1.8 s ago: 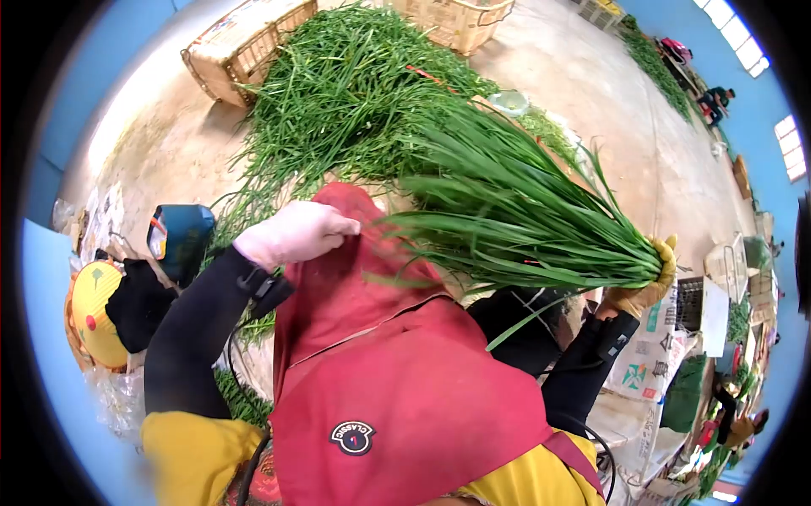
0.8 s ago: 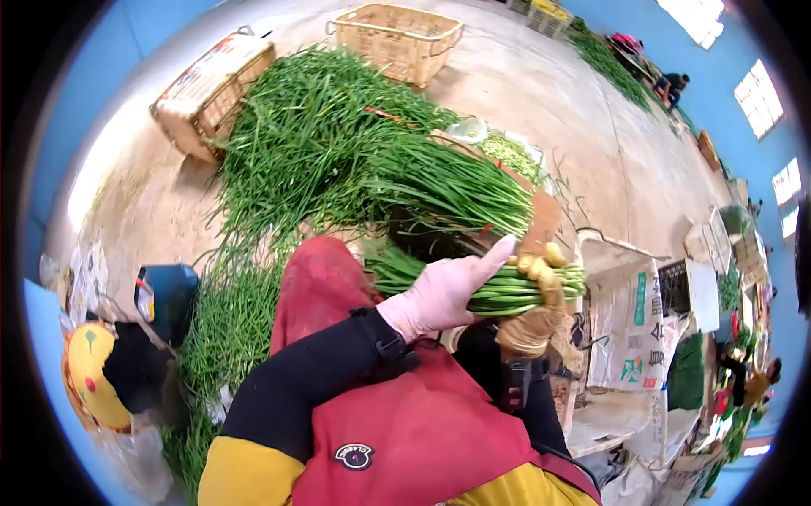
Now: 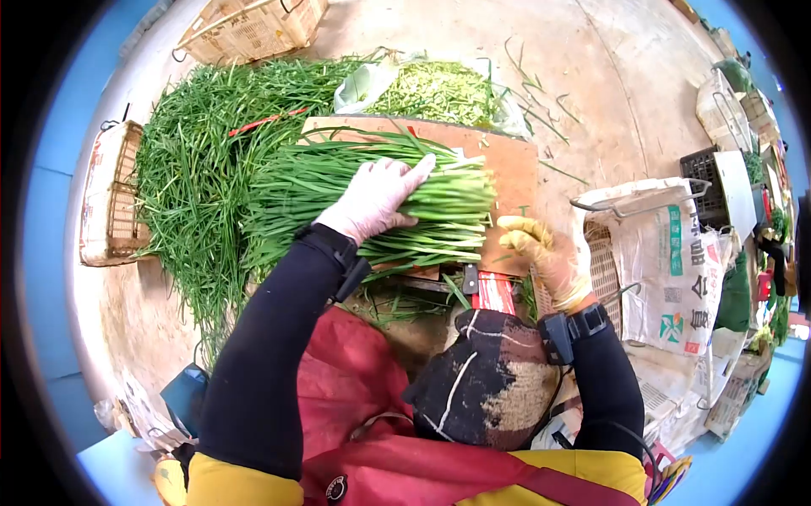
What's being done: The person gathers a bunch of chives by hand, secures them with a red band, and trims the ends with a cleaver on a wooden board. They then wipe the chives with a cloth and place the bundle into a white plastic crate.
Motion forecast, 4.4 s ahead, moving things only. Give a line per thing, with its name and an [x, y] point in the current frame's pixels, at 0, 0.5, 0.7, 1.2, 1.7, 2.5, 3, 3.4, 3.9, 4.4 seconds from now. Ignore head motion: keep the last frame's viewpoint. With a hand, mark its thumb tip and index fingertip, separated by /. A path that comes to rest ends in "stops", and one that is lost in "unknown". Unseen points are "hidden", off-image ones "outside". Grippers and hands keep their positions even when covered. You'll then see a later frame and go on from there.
bunch of green chives: [374, 209] [382, 201] [380, 199] [373, 190] [364, 190] [352, 186] [350, 190] [356, 191] [350, 193] [338, 194]
red tie band: [412, 132] [412, 132] [412, 132] [408, 244] [413, 203] [417, 196] [410, 202] [409, 203] [410, 187] [407, 176]
left hand: [407, 214]/[431, 149] [408, 239]/[419, 147] [402, 254]/[417, 167] [397, 241]/[416, 162] [422, 223]/[418, 156] [420, 223]/[407, 147] [418, 224]/[405, 158] [418, 221]/[422, 150] [417, 218]/[413, 169] [411, 214]/[404, 178]
right hand: [513, 236]/[504, 223] [453, 266]/[442, 252] [447, 250]/[438, 232] [414, 252]/[414, 246] [419, 157]/[420, 147] [423, 137]/[421, 122] [413, 168]/[416, 164] [416, 190]/[410, 184] [414, 197]/[418, 187] [406, 185]/[406, 180]

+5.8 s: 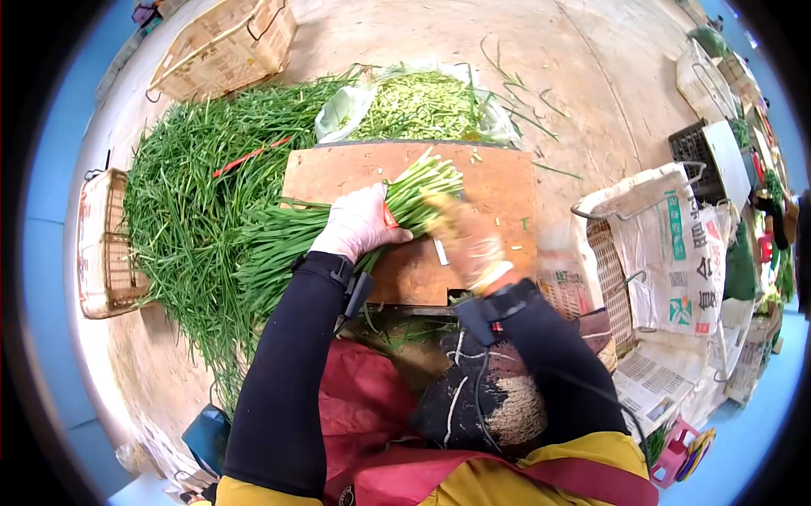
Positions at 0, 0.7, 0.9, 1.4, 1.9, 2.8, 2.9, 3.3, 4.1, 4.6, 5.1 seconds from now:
bunch of green chives: [348, 228] [346, 220] [348, 221] [348, 221] [348, 225] [340, 232] [339, 233] [335, 234] stops
steel cleaver with black handle: [446, 247] [490, 229] [518, 182] [501, 183] [472, 193] [438, 172] stops
left hand: [406, 232]/[385, 198] [409, 233]/[381, 169] [412, 236]/[381, 166] [410, 244]/[383, 169] [404, 242]/[381, 170] [403, 247]/[376, 173] [403, 248]/[377, 175] [401, 247]/[373, 170] [401, 249]/[375, 175] stops
right hand: [428, 225]/[428, 202] [507, 259]/[505, 241] [512, 230]/[517, 205] [490, 222]/[493, 191] [488, 231]/[485, 210] [426, 172]/[424, 170] [428, 173]/[435, 172] [391, 189]/[395, 183] [401, 205]/[394, 201] [428, 153]/[421, 153] [459, 144]/[466, 114]

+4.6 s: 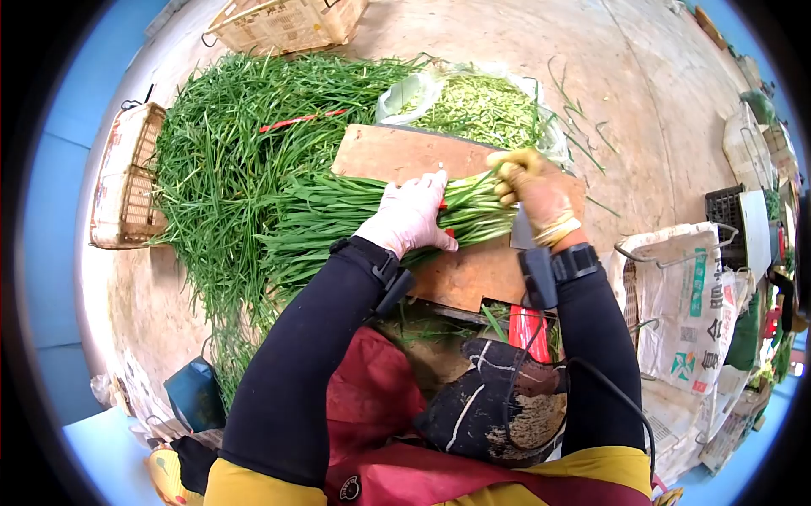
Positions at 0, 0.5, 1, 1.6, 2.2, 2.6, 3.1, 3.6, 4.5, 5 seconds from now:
bunch of green chives: [380, 219] [384, 219] [383, 218] [383, 219] [383, 220] [382, 218] [376, 217] [370, 218] [372, 217] [359, 219]
red tie band: [445, 216] [444, 216] [445, 214] [449, 222] [448, 224] [445, 227] [432, 212] [427, 221] [432, 208] [432, 213]
left hand: [451, 246]/[441, 168] [451, 246]/[442, 171] [453, 241]/[444, 177] [453, 242]/[445, 167] [446, 244]/[444, 167] [438, 250]/[439, 164] [434, 228]/[432, 164] [440, 234]/[429, 164] [439, 232]/[438, 182] [427, 226]/[426, 214]
right hand: [504, 161]/[496, 158] [533, 159]/[544, 131] [484, 201]/[482, 170] [490, 184]/[482, 168] [456, 237]/[456, 223] [454, 229]/[455, 222] [424, 238]/[422, 229] [431, 217]/[427, 206] [440, 225]/[430, 216] [442, 222]/[436, 220]

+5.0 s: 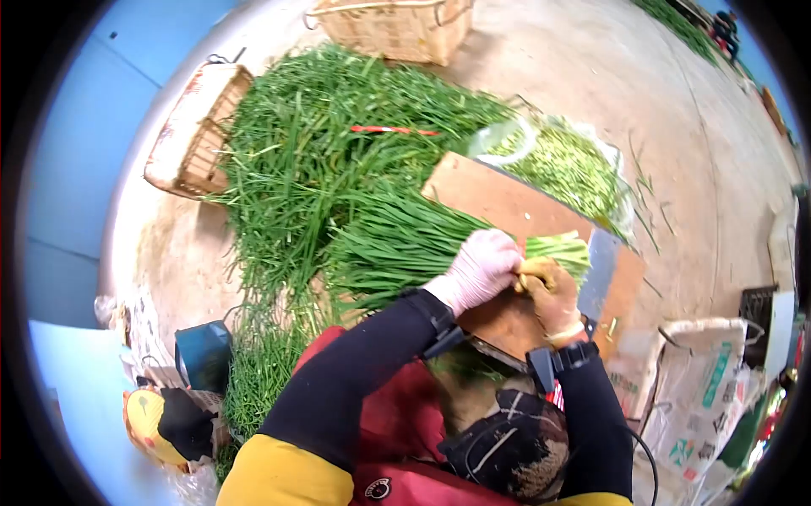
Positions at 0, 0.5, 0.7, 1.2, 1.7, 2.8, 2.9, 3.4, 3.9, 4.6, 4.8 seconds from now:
bunch of green chives: [450, 250] [447, 248] [458, 252] [480, 253] [472, 255] [478, 266] [479, 266] [469, 264] [470, 260] stops
red tie band: [520, 263] [521, 253] [527, 262] [531, 260] [527, 279] [531, 263] [531, 262] [529, 281] [526, 282] [543, 267] [539, 269]
left hand: [511, 274]/[515, 263] [512, 261]/[516, 255] [521, 255]/[521, 254] [527, 250]/[529, 250] [525, 249]/[524, 251] [509, 295]/[544, 268] [509, 295]/[541, 269] [513, 286]/[529, 277] [521, 282]/[530, 275] [539, 251]/[536, 248] [537, 261]/[544, 252]
right hand: [526, 274]/[521, 271] [525, 267]/[522, 262] [529, 274]/[527, 265] [535, 276]/[531, 268] [534, 276]/[531, 270] [521, 296]/[512, 281] [523, 297]/[511, 279] [549, 292]/[538, 272] [533, 250]/[539, 251] [529, 283]/[529, 275] [535, 286]/[530, 272]

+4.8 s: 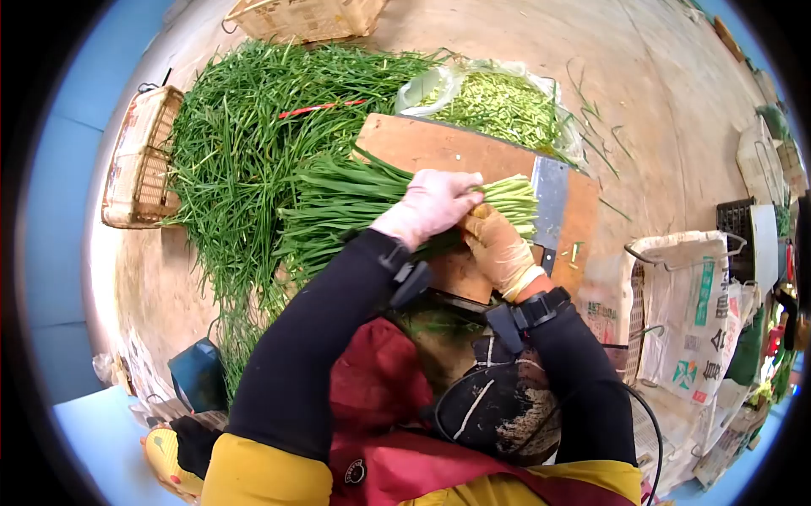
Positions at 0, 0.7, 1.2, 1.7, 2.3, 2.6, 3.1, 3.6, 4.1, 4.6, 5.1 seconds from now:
bunch of green chives: [403, 209] [416, 206] [421, 223] [425, 236] [408, 232] [407, 232] [404, 232] [409, 233] [371, 224] [362, 229] [341, 226]
red tie band: [473, 205] [461, 215] [456, 226] [443, 225] [441, 203] [440, 202] [441, 202] [440, 204] [412, 208] [382, 213] [343, 223]
steel cleaver with black handle: [549, 209] [549, 209] [546, 212] [552, 212] [547, 225] [544, 233] [527, 220] [510, 200] [495, 214] [523, 248] [505, 135]
left hand: [469, 197]/[475, 186] [462, 193]/[458, 176] [456, 261]/[460, 175] [497, 270]/[504, 182] [498, 246]/[486, 185] [499, 243]/[486, 191] [498, 240]/[486, 192] [496, 240]/[486, 193] [464, 215]/[434, 154] [386, 240]/[376, 166] [355, 250]/[344, 167]
right hand: [472, 223]/[463, 210] [463, 237]/[466, 229] [541, 266]/[571, 219] [549, 254]/[550, 245] [558, 277]/[574, 219] [556, 281]/[569, 224] [540, 267]/[544, 262] [519, 250]/[524, 209] [518, 254]/[517, 207] [564, 265]/[566, 258] [545, 165]/[540, 149]

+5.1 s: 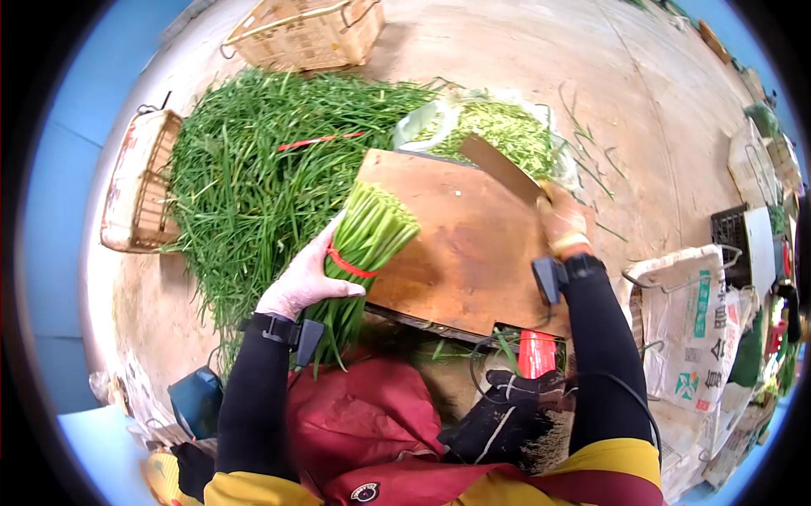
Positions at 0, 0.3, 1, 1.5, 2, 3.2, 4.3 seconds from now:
bunch of green chives: [348, 268] [328, 289] outside outside outside outside outside
red tie band: [350, 266] [325, 293] outside outside outside outside outside
steel cleaver with black handle: [504, 172] [523, 250] outside stops
left hand: [363, 292]/[349, 209] [341, 324]/[325, 217] outside/[364, 457] outside/[418, 505] outside/[474, 494] outside outside
right hand: [543, 199]/[538, 182] [545, 278]/[551, 251] outside/[414, 471] [531, 474]/[525, 441] outside unknown

